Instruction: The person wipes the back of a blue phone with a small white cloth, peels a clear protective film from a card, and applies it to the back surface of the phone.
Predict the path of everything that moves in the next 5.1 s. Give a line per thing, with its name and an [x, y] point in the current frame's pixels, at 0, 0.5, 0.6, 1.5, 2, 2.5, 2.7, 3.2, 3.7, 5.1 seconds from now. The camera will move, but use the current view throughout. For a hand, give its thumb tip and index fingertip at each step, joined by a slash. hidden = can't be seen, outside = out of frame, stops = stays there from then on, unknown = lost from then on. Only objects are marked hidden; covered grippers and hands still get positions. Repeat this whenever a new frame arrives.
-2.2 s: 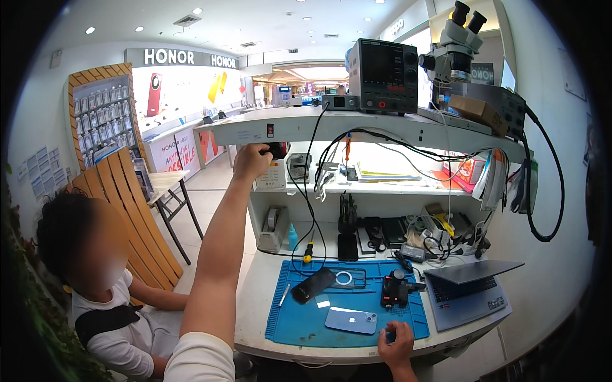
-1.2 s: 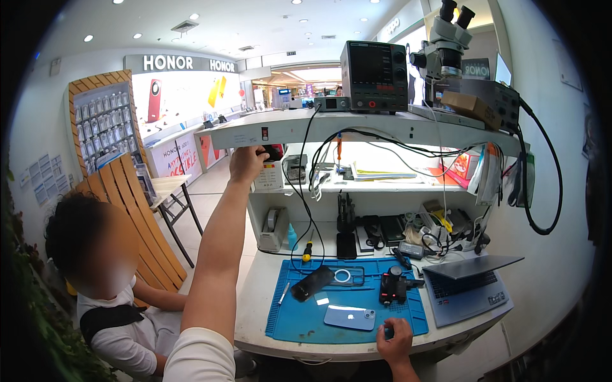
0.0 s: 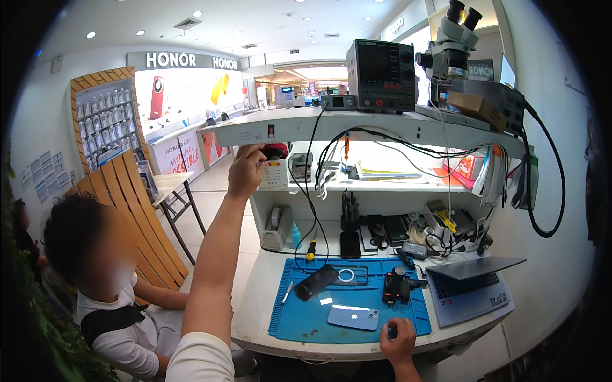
white printed plastic card: hidden hidden hidden hidden [313, 291] [345, 310] [363, 320] [385, 322] stops
green and blue plastic cards: hidden hidden hidden hidden [303, 320] [321, 326] [311, 318] [245, 176] [260, 150] [258, 183]
left hand: [265, 160]/[263, 154] [275, 153]/[270, 146] [277, 156]/[271, 151] [250, 146]/[247, 141] [276, 274]/[275, 272] [300, 304]/[302, 298] [286, 296]/[289, 290] [226, 193]/[219, 192] [239, 159]/[236, 157] [242, 171]/[241, 166]
right hand: [386, 329]/[390, 325] [386, 329]/[390, 326] [387, 329]/[391, 326] [387, 332]/[391, 330] [348, 327]/[364, 305] [358, 311]/[357, 308] [366, 317]/[369, 310] [393, 318]/[392, 315] stops

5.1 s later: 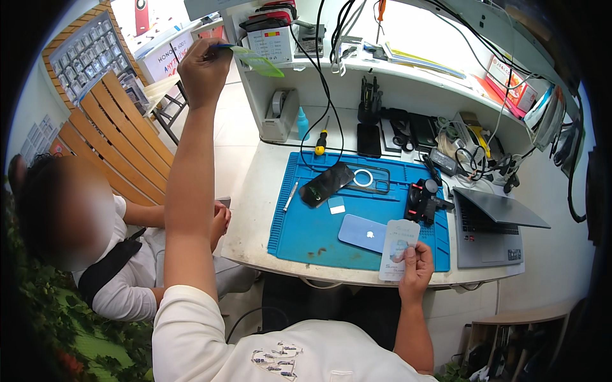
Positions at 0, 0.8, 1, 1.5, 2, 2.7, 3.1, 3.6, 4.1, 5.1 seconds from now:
white printed plastic card: [399, 250] [399, 250] [398, 250] [400, 249] [387, 259] [308, 248] [327, 250] [332, 246] stops
green and blue plastic cards: [251, 58] [245, 32] [251, 33] [258, 21] hidden hidden hidden hidden [268, 25] [268, 25]
left hand: [228, 47]/[225, 40] [219, 39]/[235, 27] [223, 40]/[240, 28] [241, 32]/[252, 11] [342, 249]/[348, 226] [317, 230]/[311, 218] [334, 224]/[327, 219] [333, 222]/[325, 213] [334, 222]/[324, 212] [329, 223]/[320, 206]
right hand: [411, 249]/[409, 244] [410, 248]/[408, 243] [409, 248]/[408, 243] [407, 247]/[405, 241] [374, 259]/[375, 248] [357, 244]/[367, 219] [353, 246]/[368, 220] stops

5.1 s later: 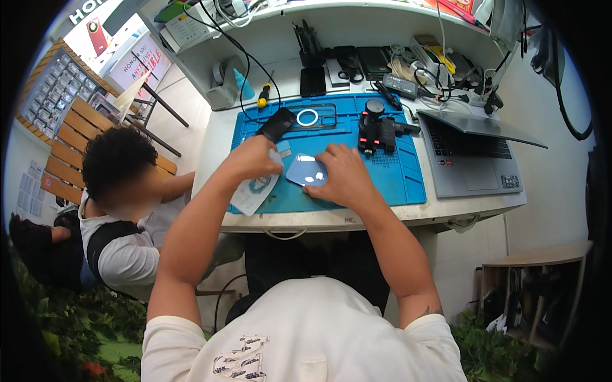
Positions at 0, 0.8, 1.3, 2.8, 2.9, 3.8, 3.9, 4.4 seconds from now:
small thin shiny pry blade: [284, 149] [287, 149] [286, 151] [303, 161] [303, 161] [303, 163] [303, 163] [303, 158]
left hand: [281, 172]/[272, 157] [282, 160]/[279, 145] [284, 157]/[280, 143] [302, 168]/[301, 157] [302, 167]/[302, 157] stops
right hand: [309, 189]/[320, 162] [326, 198]/[320, 150] [332, 199]/[328, 150] [331, 199]/[327, 149] unknown

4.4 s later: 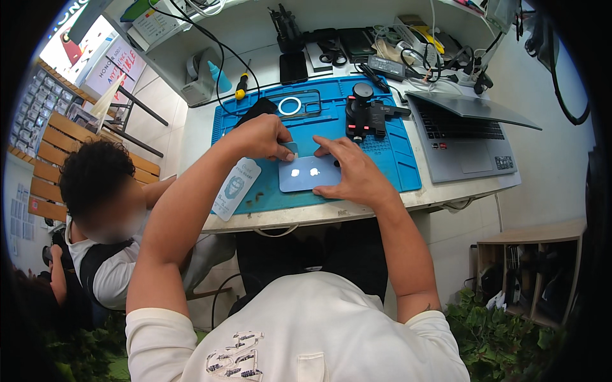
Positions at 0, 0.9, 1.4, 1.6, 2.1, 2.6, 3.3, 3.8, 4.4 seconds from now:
right hand: [321, 190]/[315, 136] [321, 190]/[314, 137] [309, 176]/[305, 141] [298, 147]/[300, 141] [316, 186]/[318, 156] [317, 197]/[316, 159] stops

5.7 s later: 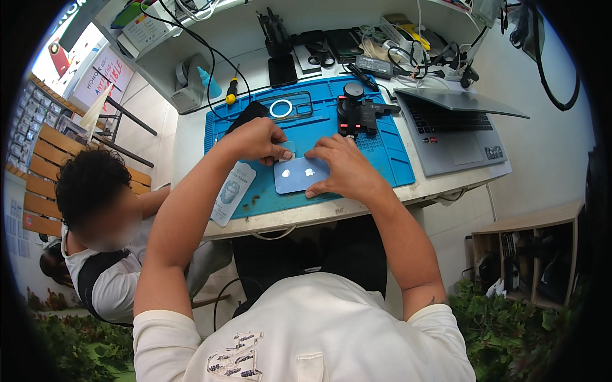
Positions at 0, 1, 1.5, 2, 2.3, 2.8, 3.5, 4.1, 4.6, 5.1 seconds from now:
small thin shiny pry blade: [287, 149] [286, 154] [287, 155] [290, 154] [296, 152] [297, 152] [296, 151] [297, 152] stops
left hand: [288, 157]/[280, 153] [287, 166]/[284, 153] [283, 161]/[286, 152] [288, 161]/[290, 150] [296, 159]/[296, 148] [296, 158]/[298, 148] [297, 151]/[293, 147] [297, 153]/[293, 144] [300, 158]/[299, 146] [300, 159]/[301, 146]
right hand: [312, 196]/[310, 160] [312, 197]/[311, 160] [311, 196]/[310, 160] [311, 197]/[310, 160] [311, 198]/[311, 161] [312, 198]/[321, 156] [311, 198]/[322, 155] [313, 197]/[323, 157] stops

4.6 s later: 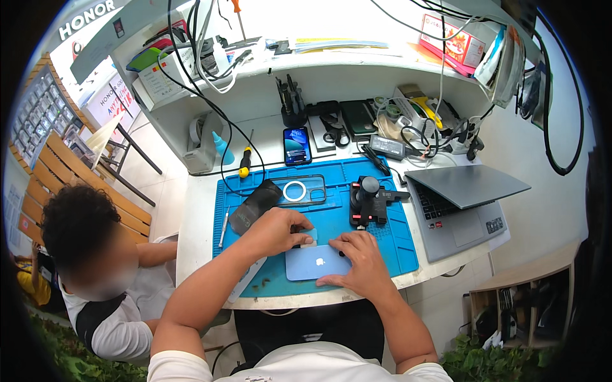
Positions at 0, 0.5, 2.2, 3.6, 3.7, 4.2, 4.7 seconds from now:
left hand: [310, 241]/[309, 228] [310, 242]/[312, 229] [310, 250]/[308, 238] [306, 249]/[308, 233] [306, 248]/[309, 230] [257, 265]/[245, 245] [251, 272]/[237, 252]

